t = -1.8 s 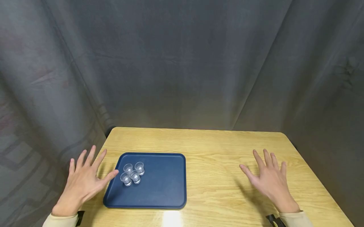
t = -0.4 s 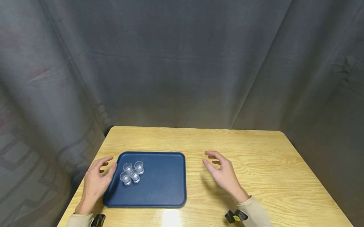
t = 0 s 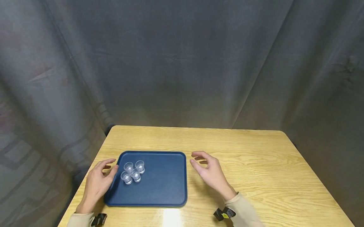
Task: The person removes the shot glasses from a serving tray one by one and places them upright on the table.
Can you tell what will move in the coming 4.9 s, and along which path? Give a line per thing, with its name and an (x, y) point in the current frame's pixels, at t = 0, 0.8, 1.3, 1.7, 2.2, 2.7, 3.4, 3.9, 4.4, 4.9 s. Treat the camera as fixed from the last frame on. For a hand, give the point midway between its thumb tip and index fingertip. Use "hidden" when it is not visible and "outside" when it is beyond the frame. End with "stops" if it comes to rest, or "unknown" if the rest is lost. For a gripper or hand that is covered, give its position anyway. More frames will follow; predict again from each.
clear shot glass: (140, 166) (140, 166) (140, 166) (140, 166) (140, 166) (140, 166) (144, 165) (155, 161) (164, 158) (176, 156)
left hand: (115, 164) (116, 172) (114, 175) stops
right hand: (193, 159) (163, 169) (151, 171) (145, 166) (141, 167) (140, 167) (144, 167) (155, 163) (164, 157) (177, 154)

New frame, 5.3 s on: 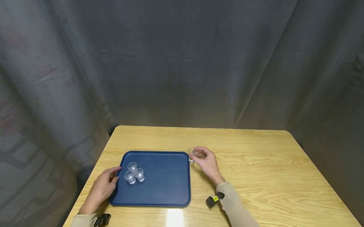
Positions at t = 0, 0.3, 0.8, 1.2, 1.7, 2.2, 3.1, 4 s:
clear shot glass: (192, 155) (203, 155) (218, 154) (228, 154) (237, 153) (240, 154) (239, 154) hidden
right hand: (194, 154) (205, 154) (222, 152) (232, 152) (242, 152) (245, 152) (249, 148) (224, 148)

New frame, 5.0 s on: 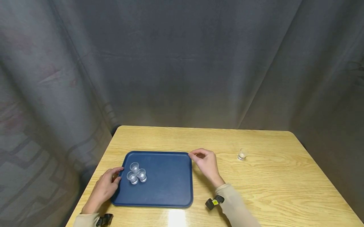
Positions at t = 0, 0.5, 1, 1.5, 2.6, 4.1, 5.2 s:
clear shot glass: (142, 175) (142, 175) (142, 175) (142, 175) (141, 175) (165, 160) (196, 155)
right hand: (191, 156) (176, 157) (158, 166) (145, 174) (141, 176) (165, 160) (199, 153)

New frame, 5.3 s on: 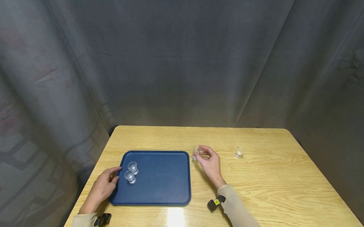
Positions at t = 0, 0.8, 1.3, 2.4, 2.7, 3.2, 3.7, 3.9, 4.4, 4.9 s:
clear shot glass: (196, 153) (219, 154) (231, 155) (237, 155) stops
right hand: (199, 151) (224, 153) (236, 154) (242, 154) (244, 153) (240, 150) (225, 148) (219, 149) (200, 156) (181, 162)

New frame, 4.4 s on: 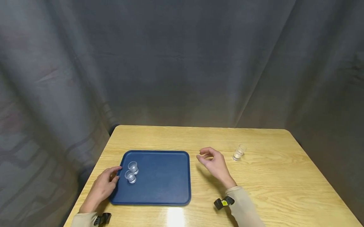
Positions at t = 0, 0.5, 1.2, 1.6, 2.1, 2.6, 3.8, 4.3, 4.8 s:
clear shot glass: (130, 177) (130, 177) (130, 177) (130, 177) (130, 177) (128, 177) (135, 171) (147, 165) (156, 159)
right hand: (201, 156) (181, 162) (156, 172) (139, 177) (130, 179) (127, 179) (134, 173) (147, 166) (156, 160)

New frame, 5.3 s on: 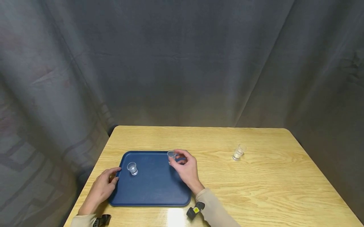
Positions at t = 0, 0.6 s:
clear shot glass: (172, 157) (194, 154)
right hand: (172, 156) (196, 152)

